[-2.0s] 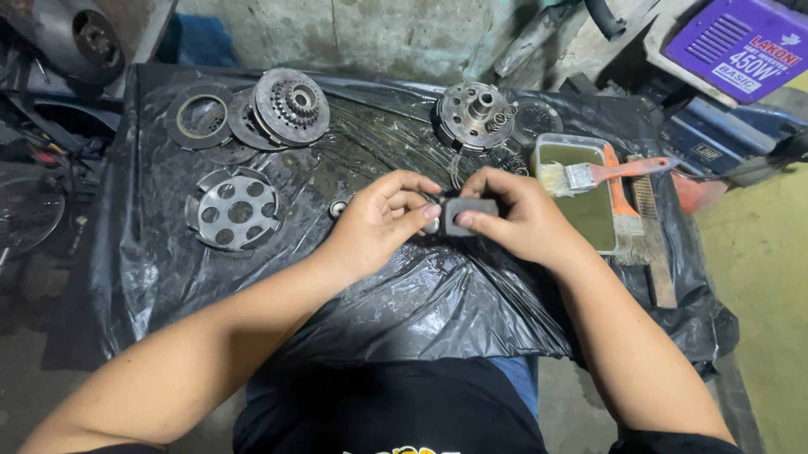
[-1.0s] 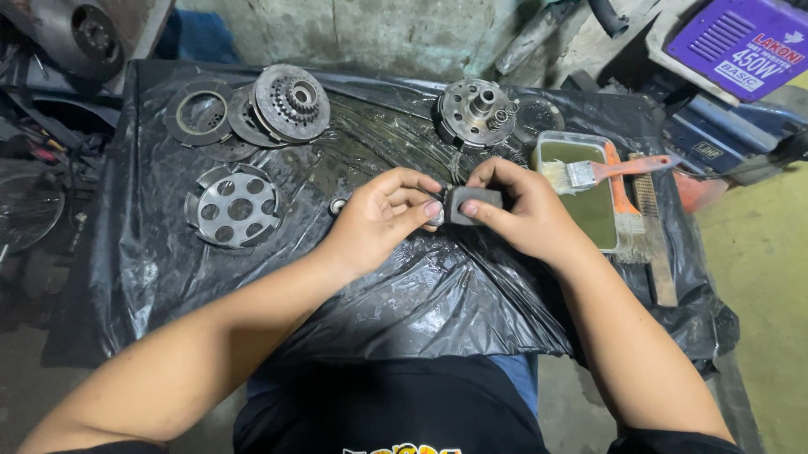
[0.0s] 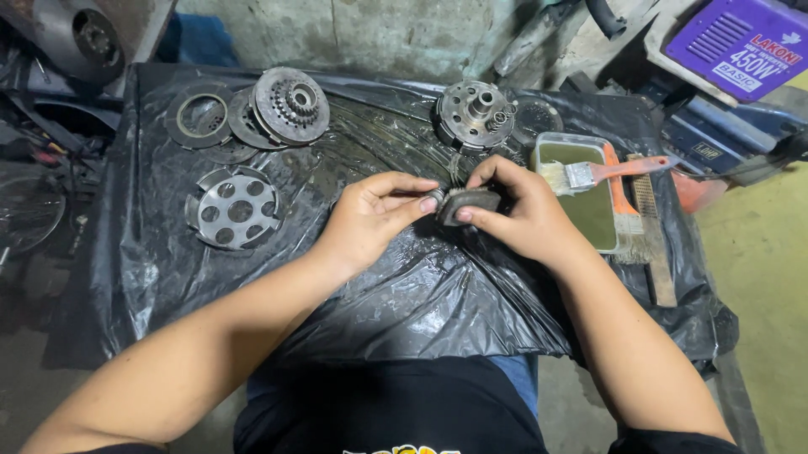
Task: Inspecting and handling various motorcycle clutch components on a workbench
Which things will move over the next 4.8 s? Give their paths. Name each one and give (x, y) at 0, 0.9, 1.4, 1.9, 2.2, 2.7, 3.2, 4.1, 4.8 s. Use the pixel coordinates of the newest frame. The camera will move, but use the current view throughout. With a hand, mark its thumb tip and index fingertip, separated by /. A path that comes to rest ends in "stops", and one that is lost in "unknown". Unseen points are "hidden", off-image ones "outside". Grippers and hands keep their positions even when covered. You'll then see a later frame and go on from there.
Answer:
right hand: (459, 216)/(472, 190) (460, 212)/(474, 187) (462, 211)/(475, 187) (473, 198)/(486, 176) (468, 204)/(481, 181) (459, 215)/(473, 189) (461, 213)/(470, 192) (460, 214)/(471, 194) (465, 203)/(478, 183)

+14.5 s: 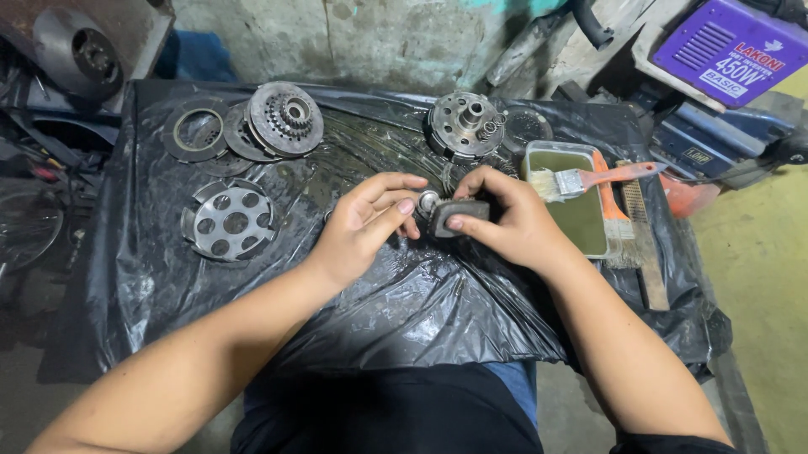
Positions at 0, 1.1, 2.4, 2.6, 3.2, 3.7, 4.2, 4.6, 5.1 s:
small silver metal bolt: (428, 203) (427, 208) (429, 210) (433, 207) (425, 209) (425, 207) (422, 209) (421, 212) (422, 219)
dark gray block brush: (460, 218) (464, 210) (464, 213) (470, 205) (460, 213) (463, 211) (459, 220) stops
left hand: (408, 203)/(421, 181) (410, 206)/(421, 182) (412, 210)/(425, 185) (408, 210)/(423, 183) (421, 217)/(421, 181) stops
right hand: (449, 222)/(459, 197) (455, 213)/(465, 193) (454, 217)/(466, 193) (459, 209)/(471, 186) (450, 217)/(463, 192) (451, 217)/(466, 192) (447, 223)/(459, 202) stops

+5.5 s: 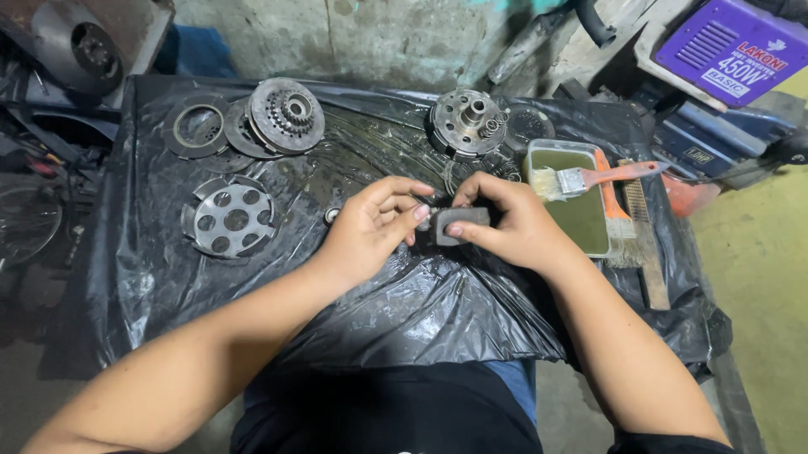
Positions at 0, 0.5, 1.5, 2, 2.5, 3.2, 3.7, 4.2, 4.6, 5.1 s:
small silver metal bolt: (424, 219) (427, 203) (427, 210) (427, 212) (430, 216) (429, 212) (426, 209) (426, 211) (427, 212) (429, 217)
right hand: (448, 230)/(458, 207) (450, 222)/(458, 199) (453, 224)/(461, 201) (456, 217)/(463, 194) (458, 215)/(467, 195) (457, 214)/(465, 193) (451, 222)/(461, 198) (451, 225)/(461, 200) (453, 224)/(462, 200) (457, 213)/(467, 191)

